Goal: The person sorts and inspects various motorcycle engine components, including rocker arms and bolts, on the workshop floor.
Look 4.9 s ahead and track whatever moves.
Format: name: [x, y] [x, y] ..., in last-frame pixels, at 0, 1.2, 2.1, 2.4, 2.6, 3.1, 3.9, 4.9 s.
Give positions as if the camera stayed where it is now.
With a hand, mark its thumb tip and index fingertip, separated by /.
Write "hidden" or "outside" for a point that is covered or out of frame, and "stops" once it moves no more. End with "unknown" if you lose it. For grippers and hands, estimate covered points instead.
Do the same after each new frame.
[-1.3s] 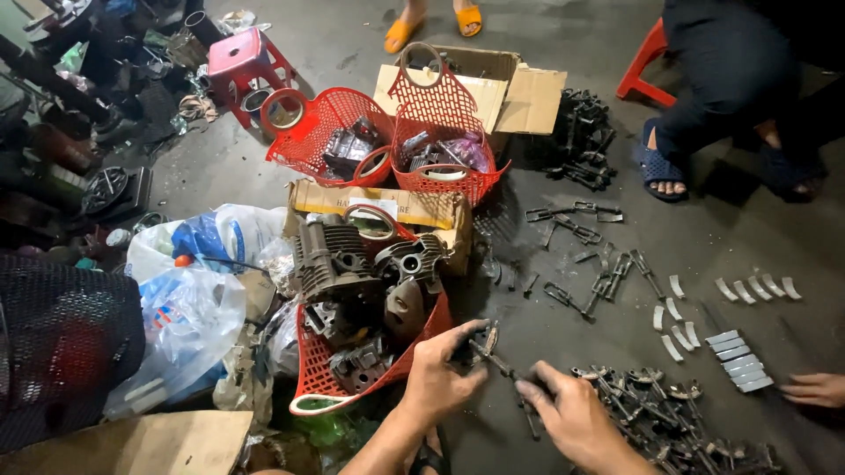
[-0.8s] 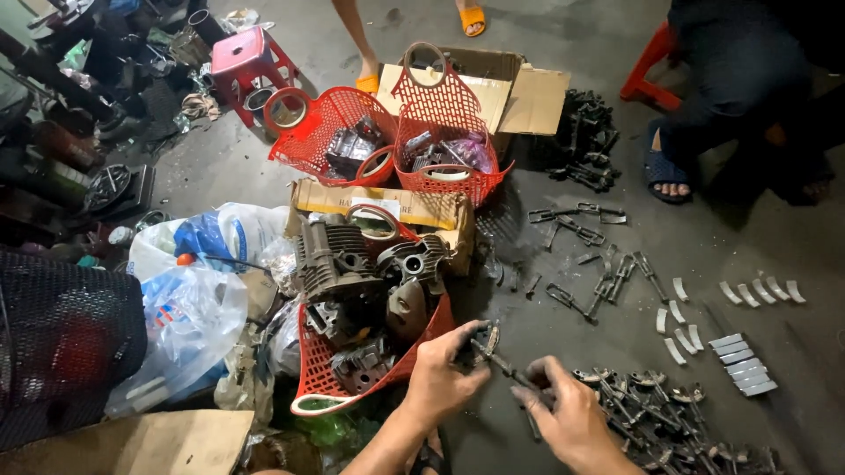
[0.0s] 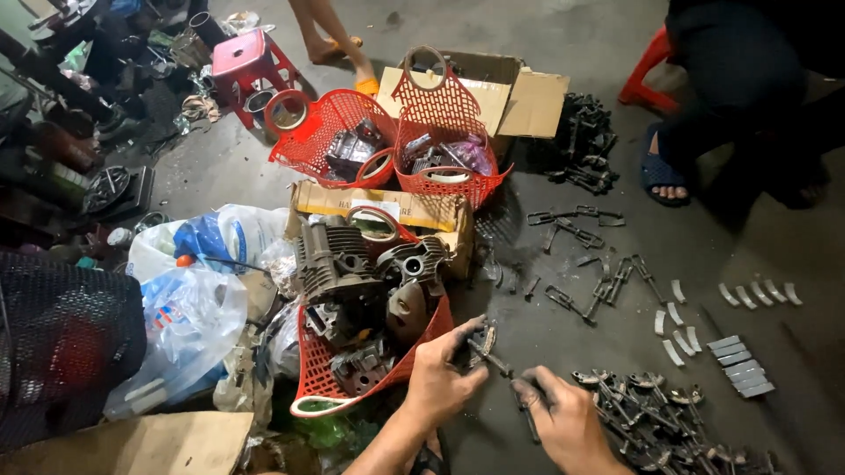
metal rod with curved bracket head: [490, 356] [498, 375] [499, 379] [491, 364] [496, 370] [510, 387] [512, 398] [492, 370]
dark curved metal bracket: hidden hidden hidden hidden hidden hidden [520, 355] [568, 370]
left hand: [483, 365]/[480, 320] [485, 385]/[495, 339] [488, 389]/[496, 350] [484, 371]/[481, 352] [486, 372]/[478, 350] [495, 392]/[494, 361] [498, 402]/[497, 357] [476, 372]/[471, 338]
right hand: [520, 384]/[528, 379] [509, 427]/[514, 430] [510, 428]/[523, 426] [514, 377]/[519, 383] [530, 359]/[543, 363] [517, 382]/[532, 378] [498, 364]/[509, 360] [554, 352]/[557, 350]

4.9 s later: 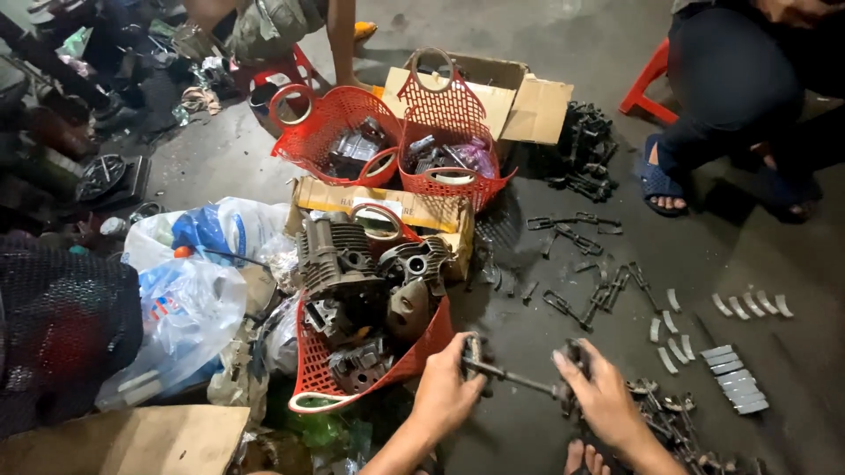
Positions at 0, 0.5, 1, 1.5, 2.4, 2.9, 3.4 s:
metal rod with curved bracket head: [499, 372] [502, 381] [498, 384] [496, 384] [502, 380] [498, 366] [536, 351]
dark curved metal bracket: [573, 375] [557, 391] [548, 396] [546, 402] [569, 399] [572, 389] [562, 378]
left hand: [482, 374]/[478, 340] [497, 395]/[497, 381] [497, 404]/[499, 393] [496, 399]/[496, 378] [489, 383]/[490, 354] [491, 368]/[482, 325] [533, 353]/[542, 367]
right hand: [560, 356]/[562, 354] [531, 393]/[553, 373] [529, 392]/[547, 378] [539, 387]/[547, 377] [561, 372]/[551, 387] [560, 369]/[559, 369] [553, 374]/[563, 372]

